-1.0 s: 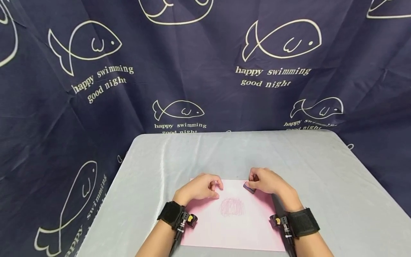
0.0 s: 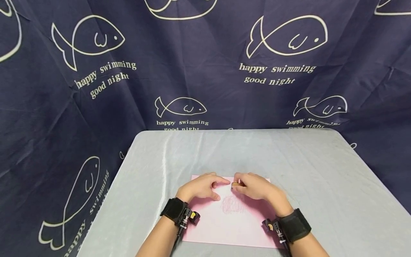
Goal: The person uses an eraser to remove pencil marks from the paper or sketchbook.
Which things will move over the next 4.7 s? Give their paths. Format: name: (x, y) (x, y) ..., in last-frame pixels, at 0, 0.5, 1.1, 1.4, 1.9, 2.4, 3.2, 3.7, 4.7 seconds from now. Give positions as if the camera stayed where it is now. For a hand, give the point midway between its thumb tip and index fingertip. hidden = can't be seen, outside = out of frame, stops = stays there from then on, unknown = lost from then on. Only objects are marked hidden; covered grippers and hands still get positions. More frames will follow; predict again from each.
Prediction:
small eraser with dark sleeve: (236, 186) (228, 191) (228, 191) (228, 191) (237, 191) (236, 191) (226, 193) (226, 193) (220, 201)
left hand: (222, 193) (218, 196) (220, 196) (222, 194) (222, 194) (222, 193) (221, 195) (215, 199) (218, 208)
right hand: (233, 190) (224, 196) (225, 196) (226, 195) (235, 195) (232, 195) (223, 198) (222, 198) (217, 206)

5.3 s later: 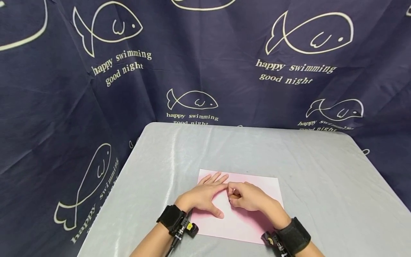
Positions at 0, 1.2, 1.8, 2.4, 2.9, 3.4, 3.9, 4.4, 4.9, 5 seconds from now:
small eraser with dark sleeve: (233, 197) (257, 200) (229, 194) (231, 194) (252, 197) (262, 199) (261, 197) (232, 190) stops
right hand: (230, 202) (254, 205) (225, 199) (230, 202) (250, 204) (261, 205) (259, 203) (229, 194) stops

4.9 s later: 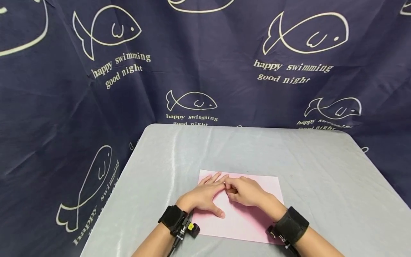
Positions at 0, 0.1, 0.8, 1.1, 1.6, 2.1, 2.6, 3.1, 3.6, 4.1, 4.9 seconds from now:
small eraser with dark sleeve: (231, 191) (231, 191) (246, 195) (254, 196) (260, 198) (251, 192) (235, 187) (236, 188) (244, 189) (256, 192) (257, 192)
right hand: (228, 196) (228, 197) (246, 202) (254, 203) (260, 205) (249, 197) (232, 191) (234, 193) (243, 195) (255, 197) (255, 196)

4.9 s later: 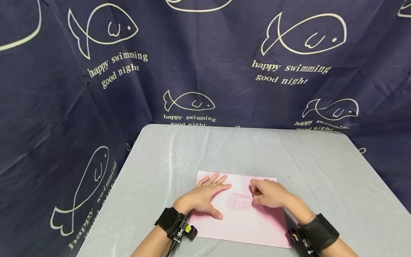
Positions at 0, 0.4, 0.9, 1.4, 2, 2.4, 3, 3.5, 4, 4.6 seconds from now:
small eraser with dark sleeve: (256, 193) (243, 189) (246, 191) (255, 194) (247, 190) (231, 189) (234, 190) (247, 193) (256, 197) (259, 197)
right hand: (254, 198) (239, 193) (246, 197) (254, 200) (244, 194) (228, 194) (234, 196) (246, 199) (256, 202) (259, 202)

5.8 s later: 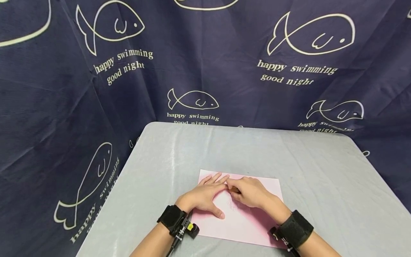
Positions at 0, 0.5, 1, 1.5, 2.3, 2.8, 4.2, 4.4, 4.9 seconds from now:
small eraser with dark sleeve: (232, 190) (235, 191) (247, 193) (257, 196) (256, 195) (230, 189) (251, 193) (254, 194) (261, 196)
right hand: (231, 195) (234, 197) (246, 200) (258, 202) (252, 200) (227, 195) (249, 199) (253, 200) (261, 202)

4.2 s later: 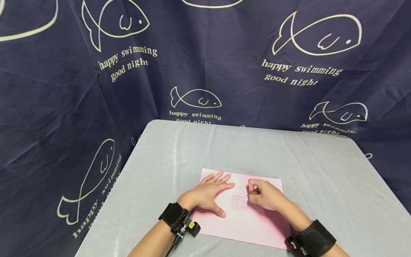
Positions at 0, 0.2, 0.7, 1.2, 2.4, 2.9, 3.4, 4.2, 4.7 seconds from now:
small eraser with dark sleeve: (253, 193) (256, 194) (263, 196) (259, 196) (245, 191) (256, 194) (262, 195) (237, 189) (239, 191)
right hand: (251, 199) (255, 200) (262, 202) (255, 199) (243, 196) (254, 199) (261, 200) (234, 194) (237, 196)

